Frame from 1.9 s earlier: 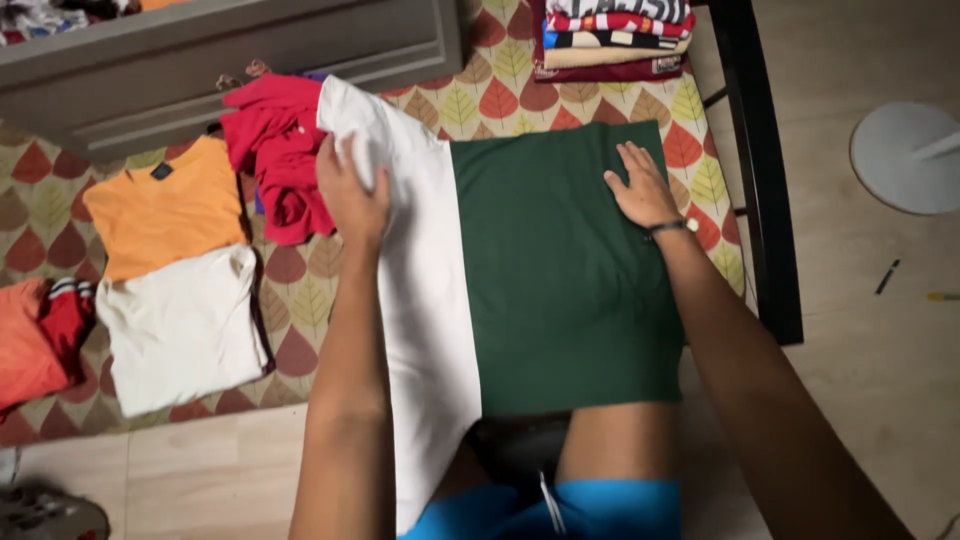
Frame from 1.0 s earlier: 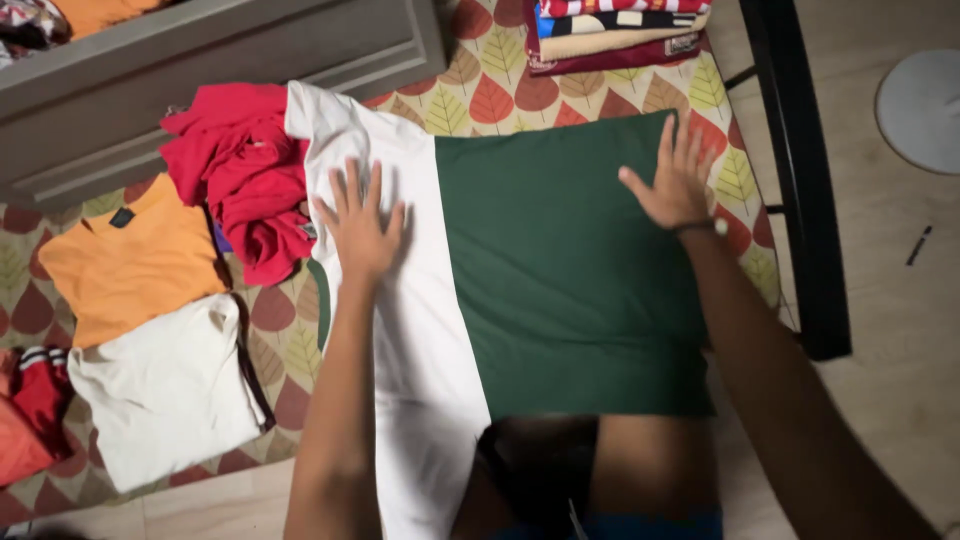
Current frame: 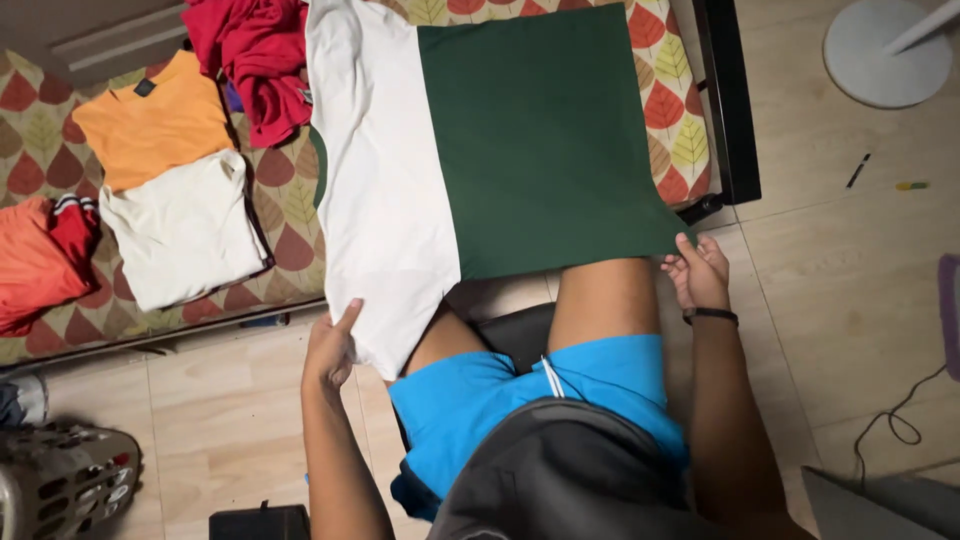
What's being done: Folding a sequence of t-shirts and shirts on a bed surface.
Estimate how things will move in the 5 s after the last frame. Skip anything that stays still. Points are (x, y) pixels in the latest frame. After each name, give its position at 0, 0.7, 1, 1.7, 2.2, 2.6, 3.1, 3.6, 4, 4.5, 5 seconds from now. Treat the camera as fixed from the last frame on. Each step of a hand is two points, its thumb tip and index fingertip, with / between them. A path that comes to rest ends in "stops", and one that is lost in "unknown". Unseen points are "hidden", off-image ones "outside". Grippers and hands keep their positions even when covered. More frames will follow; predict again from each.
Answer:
green and white t-shirt: (474, 162) (470, 139) (471, 124) (474, 126) (471, 126) (474, 135) (474, 135) (474, 136) (471, 133) (476, 132) (479, 136)
left hand: (361, 302)/(366, 304) (330, 220)/(342, 217) (320, 158)/(329, 161) (350, 232)/(317, 228) (321, 227)/(317, 233) (350, 238)/(322, 230) (429, 180)/(427, 166) (436, 175)/(433, 167) (418, 185)/(395, 157) (343, 248)/(333, 247) (318, 240)/(320, 245)
right hand: (676, 238)/(682, 233) (668, 181)/(657, 176) (650, 160)/(647, 147) (633, 184)/(649, 191) (654, 187)/(662, 188) (649, 192)/(672, 189) (641, 147)/(651, 131) (647, 134)/(650, 130) (646, 158)/(669, 137) (661, 188)/(671, 184) (667, 184)/(674, 182)

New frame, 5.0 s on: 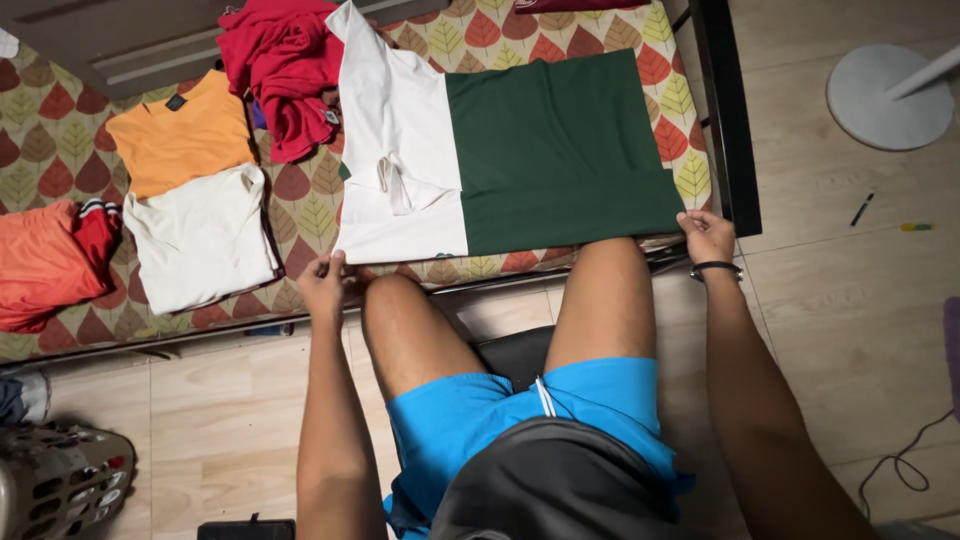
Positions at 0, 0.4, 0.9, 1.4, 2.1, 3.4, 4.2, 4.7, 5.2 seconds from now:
left hand: (337, 251)/(339, 256) (344, 267)/(342, 271) (385, 240)/(369, 214) (433, 222)/(434, 184) (392, 229)/(390, 215) (408, 218)/(390, 198) (383, 264)/(386, 246) (442, 199)/(440, 189) (441, 200)/(437, 197)
right hand: (679, 214)/(686, 213) (681, 217)/(686, 216) (672, 198)/(680, 184) (646, 185)/(650, 164) (413, 241)/(410, 215) (426, 230)/(426, 225) (458, 241)/(460, 233) (580, 182)/(576, 165) (654, 182)/(658, 173)

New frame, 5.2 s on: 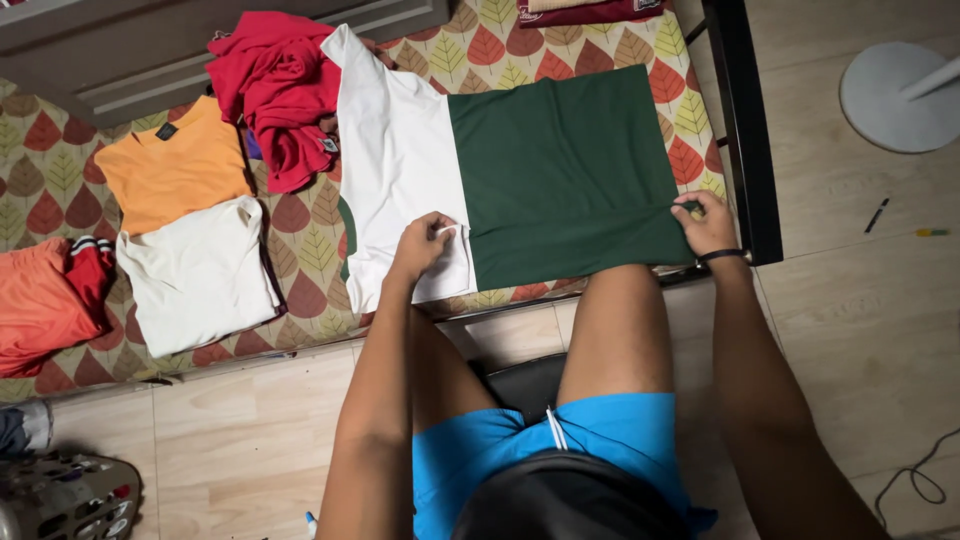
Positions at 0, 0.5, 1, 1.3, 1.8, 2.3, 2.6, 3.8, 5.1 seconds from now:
green and white t-shirt: (501, 187) (500, 186) (503, 185) (502, 183) (505, 189) (503, 190) (500, 183) (528, 194) (516, 213)
left hand: (451, 233)/(447, 228) (431, 246)/(410, 222) (374, 296)/(359, 296) (365, 296)/(351, 296) (345, 296)/(347, 298) (342, 304)/(344, 305) (349, 283)/(326, 270) (416, 123)/(408, 127) (414, 246)/(417, 223)
right hand: (674, 210)/(678, 200) (674, 220)/(686, 206) (675, 248)/(689, 248) (682, 248)/(692, 248) (694, 245)/(699, 246) (694, 255)/(700, 252) (690, 234)/(702, 223) (649, 69)/(662, 63) (667, 198)/(666, 188)

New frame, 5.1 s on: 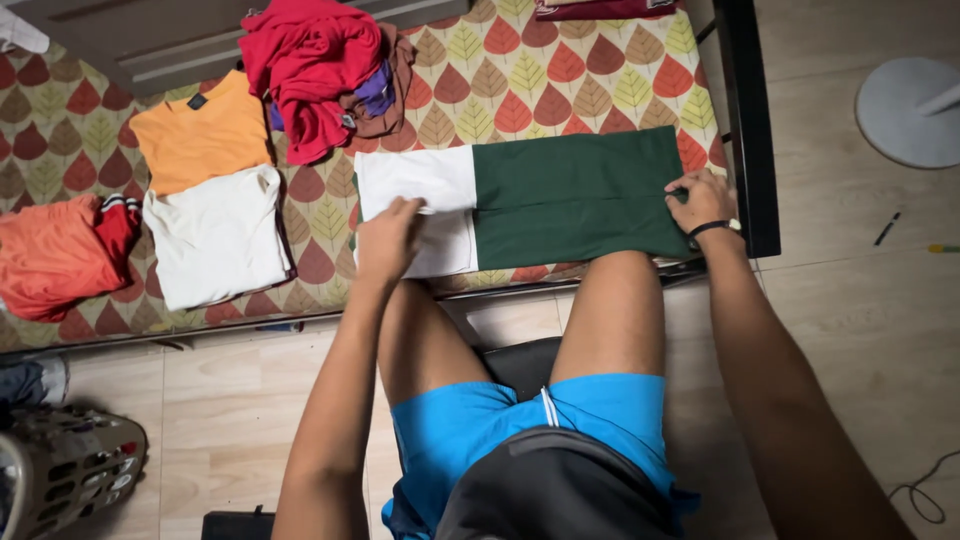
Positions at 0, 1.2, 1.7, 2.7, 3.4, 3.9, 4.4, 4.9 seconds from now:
left hand: (418, 228)/(422, 206) (384, 202)/(365, 178) (389, 206)/(351, 182) (377, 204)/(375, 208) (383, 205)/(370, 206) (424, 192)/(404, 166) (423, 169)/(415, 165) (452, 182)/(435, 166)
right hand: (668, 199)/(668, 189) (455, 195)/(459, 190) (454, 185)/(463, 181) (460, 189)/(459, 167) (444, 211)/(436, 188) (540, 167)/(551, 138) (655, 144)/(661, 136) (669, 164)/(695, 162)

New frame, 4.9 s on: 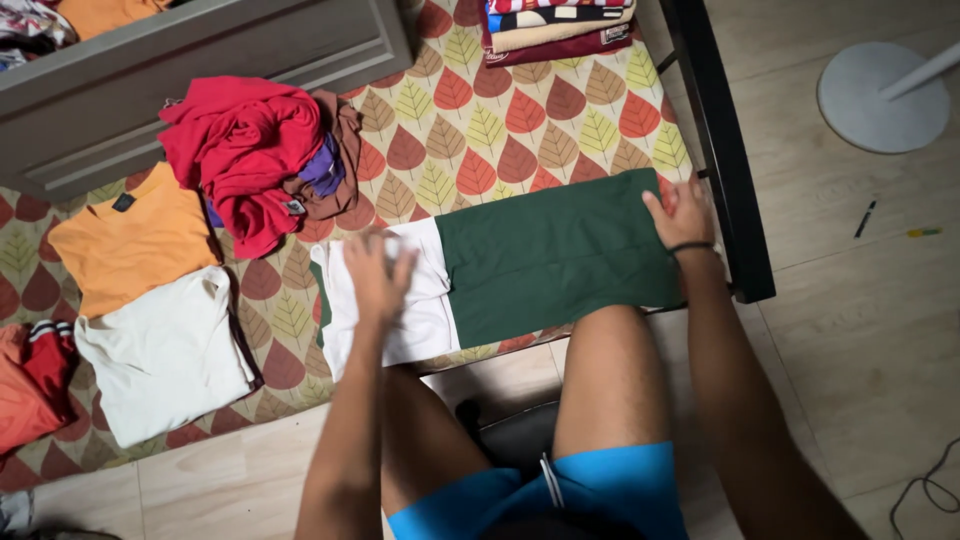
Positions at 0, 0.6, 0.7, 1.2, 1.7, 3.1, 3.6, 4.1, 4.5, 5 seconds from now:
green and white t-shirt: (495, 273) (496, 267) (496, 269) (489, 267) (490, 267) (440, 285) stops
left hand: (414, 253)/(393, 239) (444, 294)/(442, 281) (445, 296)/(443, 281) (511, 294)/(485, 258) (508, 299)/(487, 264) (455, 299)/(441, 270) (463, 261)/(451, 233) (442, 217)/(437, 211) (429, 219)/(431, 219) (523, 306)/(501, 276)
right hand: (643, 198)/(670, 191) (658, 218)/(676, 229) (658, 218)/(678, 230) (634, 225)/(657, 225) (658, 210)/(648, 208) (451, 281)/(462, 257) (479, 345)/(469, 320) (498, 259)/(496, 231) (493, 248)/(507, 201) (549, 241)/(558, 231)

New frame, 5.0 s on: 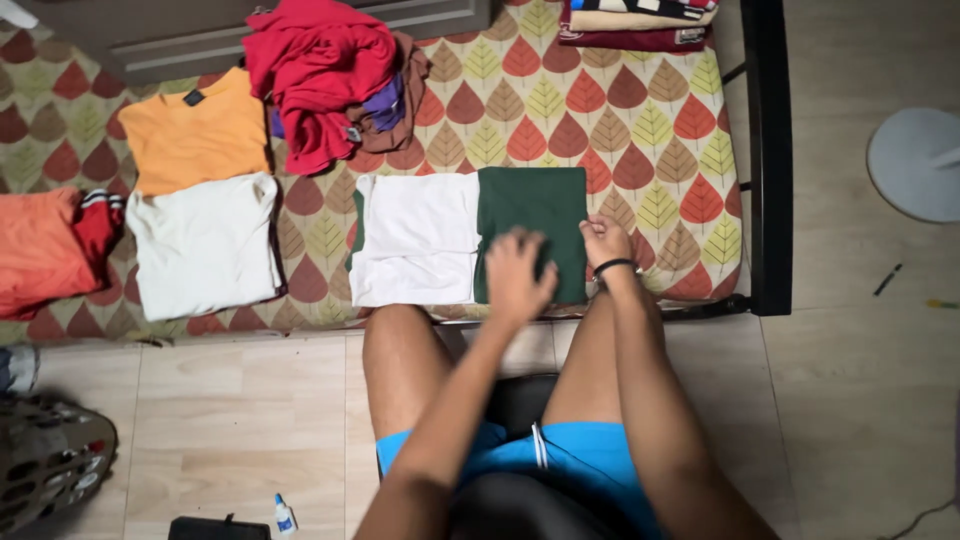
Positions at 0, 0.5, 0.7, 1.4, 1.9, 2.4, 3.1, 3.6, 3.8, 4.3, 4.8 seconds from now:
green and white t-shirt: (470, 237) (473, 243) (493, 248) (457, 255) (448, 250) (443, 248) (480, 237) (524, 254) stops
left hand: (552, 266)/(537, 233) (569, 290)/(558, 269) (577, 297)/(581, 279) (448, 306)/(435, 290) (400, 302)/(388, 288) (423, 297)/(405, 274) (428, 250)/(449, 233) (460, 242)/(488, 242) (487, 260)/(461, 247) (469, 254)/(456, 260) (457, 204)/(448, 195)
right hand: (582, 222)/(591, 215) (581, 220)/(579, 210) (602, 217)/(599, 208) (484, 179)/(489, 159) (416, 185)/(415, 172) (505, 228)/(533, 214) (493, 242)/(503, 209) (521, 314)/(508, 294) (526, 318)/(524, 295) (591, 269)/(600, 269) (568, 198)/(579, 184)

